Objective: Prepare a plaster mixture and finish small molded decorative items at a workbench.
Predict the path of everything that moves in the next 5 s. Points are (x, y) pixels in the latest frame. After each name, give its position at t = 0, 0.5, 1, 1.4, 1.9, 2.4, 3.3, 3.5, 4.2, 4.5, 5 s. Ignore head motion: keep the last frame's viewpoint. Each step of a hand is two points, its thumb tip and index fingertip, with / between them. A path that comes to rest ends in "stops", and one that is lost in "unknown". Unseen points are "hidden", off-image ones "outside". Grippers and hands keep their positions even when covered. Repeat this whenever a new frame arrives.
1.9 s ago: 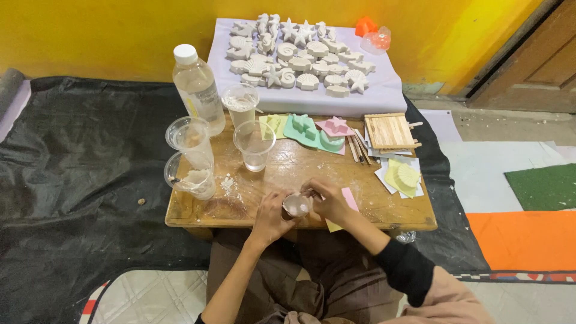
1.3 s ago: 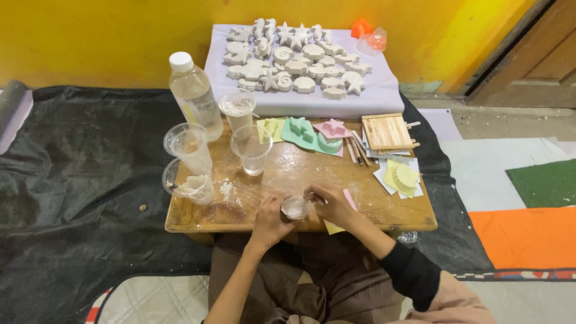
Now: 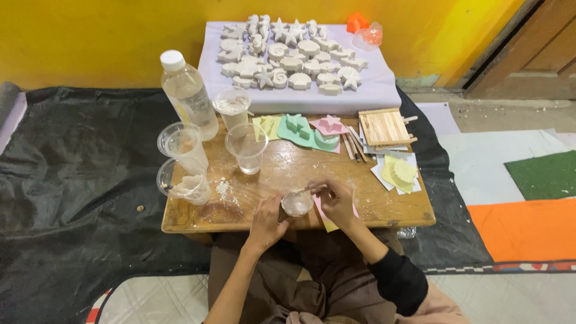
flat wooden stirring stick: (310, 190) (308, 194) (305, 196) (305, 202) (309, 200) (309, 199) (306, 192) (308, 190) (308, 190) (308, 196) (308, 191)
left hand: (292, 221)/(286, 199) (294, 222)/(287, 197) (292, 222)/(288, 196) (293, 221)/(288, 197) (294, 221)/(288, 196) (293, 222)/(288, 194) (284, 219)/(285, 189) (301, 219)/(283, 201) stops
right hand: (317, 181)/(307, 184) (304, 192)/(299, 197) (309, 190)/(304, 195) (298, 195)/(298, 199) (306, 192)/(305, 199) (302, 193)/(304, 197) (308, 186)/(307, 190) (303, 186)/(306, 190) (309, 184)/(305, 189) (304, 191)/(302, 199) (311, 183)/(308, 191)

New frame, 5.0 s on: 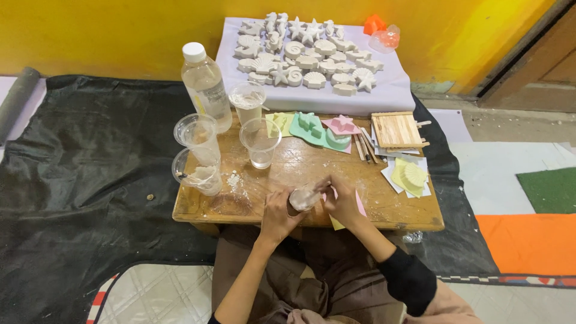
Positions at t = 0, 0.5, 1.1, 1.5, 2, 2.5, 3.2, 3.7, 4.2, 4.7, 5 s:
right hand: (321, 183)/(317, 191) (308, 181)/(304, 189) (310, 189)/(314, 193) (313, 184)/(315, 189) (318, 187)/(311, 195) (313, 190)/(307, 196) (316, 185)/(309, 193) (311, 188)/(305, 197) (308, 192)/(305, 201) (308, 192)/(304, 200) (313, 191)/(310, 197)

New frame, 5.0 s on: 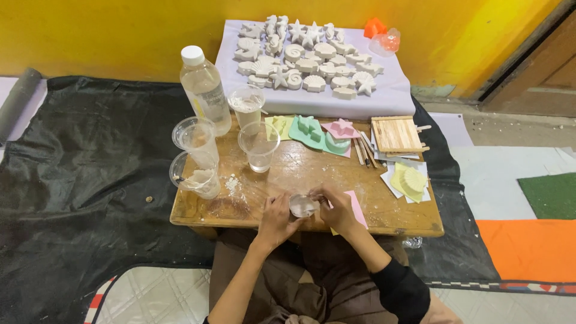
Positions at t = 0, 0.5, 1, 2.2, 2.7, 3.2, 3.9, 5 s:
flat wooden stirring stick: (315, 199) (319, 198) (320, 194) (325, 194) (325, 192) (324, 192) (323, 196) (319, 200)
left hand: (306, 221)/(295, 194) (316, 219)/(299, 195) (321, 214)/(300, 198) stops
right hand: (315, 193)/(311, 199) (319, 194)/(312, 196) (328, 190)/(317, 194) (330, 187)/(322, 191) (327, 182)/(322, 186) (331, 184)/(326, 191) (327, 190)/(321, 199) (315, 195)/(312, 201)

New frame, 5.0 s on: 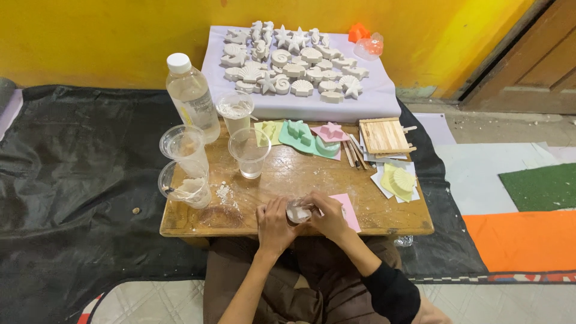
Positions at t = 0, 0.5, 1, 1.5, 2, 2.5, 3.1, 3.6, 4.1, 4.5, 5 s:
flat wooden stirring stick: (310, 206) (310, 208) (305, 212) (308, 202) (306, 200) (309, 197) (311, 199) (309, 199) (309, 191) (308, 191) (315, 190)
right hand: (306, 201)/(303, 207) (306, 202)/(302, 207) (307, 208)/(301, 215) (316, 199)/(301, 192) (304, 198)/(298, 204) (315, 192)/(309, 193) (313, 200)/(310, 200) (310, 196)/(306, 195) (311, 184)/(310, 187) (308, 184)/(306, 188) (318, 179)/(319, 185)

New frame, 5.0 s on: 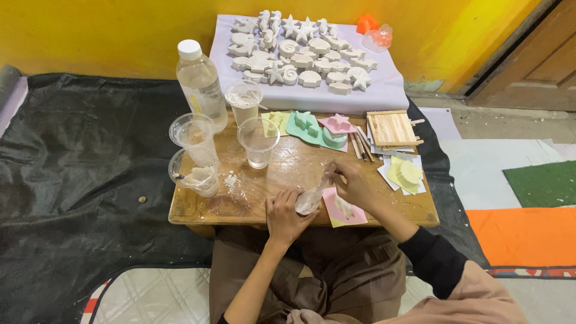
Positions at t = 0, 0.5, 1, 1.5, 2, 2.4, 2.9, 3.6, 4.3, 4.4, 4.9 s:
flat wooden stirring stick: (322, 183) (328, 189) (330, 206) (328, 203) (325, 201) (324, 199) (317, 205) (320, 198) (321, 202) (320, 204) (323, 199)
left hand: (318, 212)/(304, 194) (315, 226)/(307, 187) (319, 220)/(302, 197) (319, 221)/(303, 194) (321, 219)/(303, 195) stops
right hand: (326, 172)/(326, 178) (330, 187)/(328, 185) (346, 206)/(340, 210) (342, 203)/(335, 211) (339, 200)/(331, 210) (338, 197)/(330, 206) (326, 198)/(315, 204) (323, 192)/(318, 191) (320, 203)/(320, 202) (318, 205)/(317, 206) (318, 197)/(316, 195)

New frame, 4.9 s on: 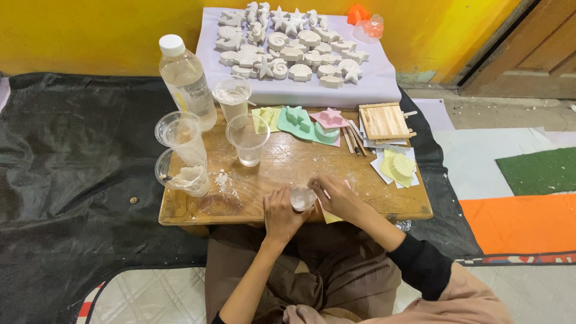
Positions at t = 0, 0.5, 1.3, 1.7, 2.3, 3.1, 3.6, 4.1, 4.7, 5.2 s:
small clear plaster mixing cup: (302, 199) (300, 200) (292, 198) (295, 198) (292, 197) (283, 197) stops
flat wooden stirring stick: (315, 190) (310, 190) (301, 194) (303, 190) (302, 188) (287, 181) (283, 181) (284, 185) (282, 182) (280, 179)
thin wooden scraping stick: hidden hidden hidden hidden hidden hidden (344, 134) (294, 186) stops
left hand: (313, 207)/(295, 190) (312, 210)/(297, 191) (296, 214)/(290, 190) (292, 215)/(290, 190) (303, 211)/(283, 193) (286, 172)/(284, 170) (285, 171)/(284, 164) (286, 165)/(287, 167) (285, 160)/(286, 161) (279, 161)/(282, 159)
right hand: (310, 188)/(308, 186) (309, 188)/(305, 186) (296, 191)/(297, 190) (302, 184)/(299, 184) (306, 183)/(305, 179) (336, 143)/(340, 140) (340, 155)/(347, 157) (306, 184)/(301, 185) (308, 184)/(300, 192) (311, 181)/(304, 188)

